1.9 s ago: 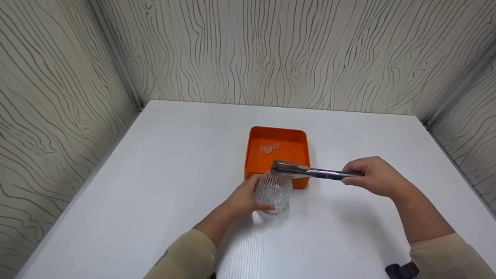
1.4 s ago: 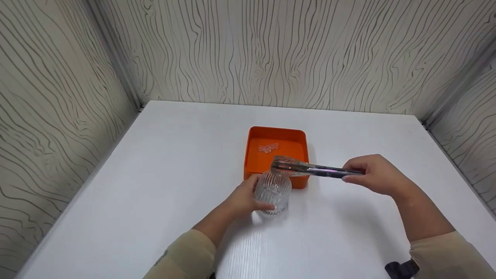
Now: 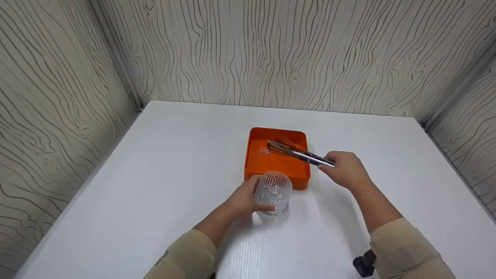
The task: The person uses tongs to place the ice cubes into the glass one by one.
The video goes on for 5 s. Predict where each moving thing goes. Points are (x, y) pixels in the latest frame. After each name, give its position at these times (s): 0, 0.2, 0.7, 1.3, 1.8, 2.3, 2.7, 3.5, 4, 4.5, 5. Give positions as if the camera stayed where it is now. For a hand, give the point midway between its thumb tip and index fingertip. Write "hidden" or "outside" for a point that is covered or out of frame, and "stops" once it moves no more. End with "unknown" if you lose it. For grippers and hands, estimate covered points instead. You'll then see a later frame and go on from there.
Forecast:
metal tongs: (301, 154) (297, 155) (291, 158) (290, 158) (292, 159) (294, 159) (290, 159) (299, 155) (313, 155) (325, 163) (327, 177)
clear ice cube: (267, 152) (267, 152) hidden hidden hidden hidden (266, 150) (269, 145) (274, 145) (281, 154) (280, 172)
right hand: (327, 174) (320, 175) (314, 177) (312, 178) (314, 178) (316, 178) (311, 178) (323, 174) (343, 175) (358, 180) (361, 191)

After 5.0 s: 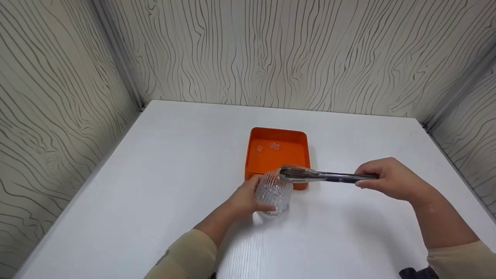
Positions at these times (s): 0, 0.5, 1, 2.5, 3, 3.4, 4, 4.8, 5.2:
metal tongs: (327, 177) (325, 179) (326, 177) (307, 152) (298, 155) (295, 156) (296, 156) (303, 152) (309, 149)
clear ice cube: (277, 146) (277, 146) (277, 146) hidden hidden hidden (275, 146) (277, 140) (280, 137)
right hand: (361, 191) (358, 194) (359, 192) (331, 172) (319, 173) (316, 175) (317, 175) (325, 171) (334, 170)

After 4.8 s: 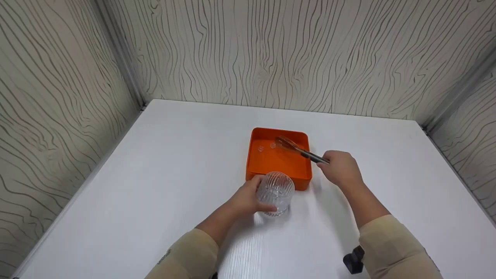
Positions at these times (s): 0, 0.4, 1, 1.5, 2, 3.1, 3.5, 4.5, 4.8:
metal tongs: (305, 153) (310, 150) (316, 155) (318, 170) (316, 183) (314, 170) (308, 157) (285, 154) (283, 155)
clear ice cube: (279, 140) (281, 137) (279, 143) (278, 158) (274, 175) hidden hidden hidden hidden
right hand: (326, 172) (335, 171) (345, 179) (348, 190) (347, 201) (343, 191) (334, 177) (308, 173) (304, 175)

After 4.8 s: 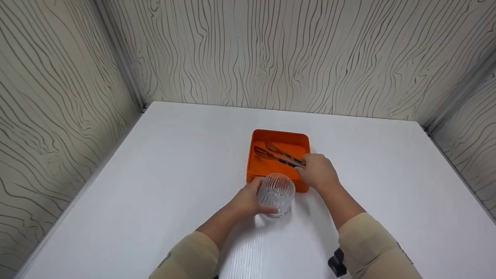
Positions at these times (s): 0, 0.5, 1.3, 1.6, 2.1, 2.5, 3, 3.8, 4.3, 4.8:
metal tongs: (284, 157) (280, 157) (282, 159) (287, 157) (302, 153) (307, 156) (314, 167) (316, 178) (318, 170) (314, 154)
clear ice cube: hidden hidden (259, 151) (260, 146) (271, 140) (269, 142) (271, 156) hidden hidden hidden
right hand: (305, 177) (301, 178) (304, 178) (311, 177) (326, 173) (334, 177) (345, 187) (348, 196) (349, 189) (342, 176)

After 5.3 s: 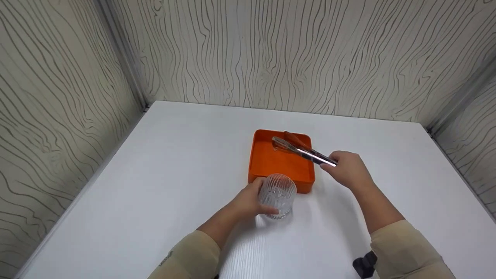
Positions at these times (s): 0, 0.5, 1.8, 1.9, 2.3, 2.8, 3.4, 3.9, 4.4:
metal tongs: (306, 151) (297, 156) (294, 158) (295, 158) (300, 158) (312, 158) (317, 178) (313, 183) (313, 180)
clear ice cube: (276, 148) hidden (272, 147) (272, 147) (273, 147) (277, 146) (276, 169) (270, 176) hidden
right hand: (330, 173) (319, 175) (315, 177) (316, 177) (322, 177) (338, 180) (348, 197) (345, 201) (344, 199)

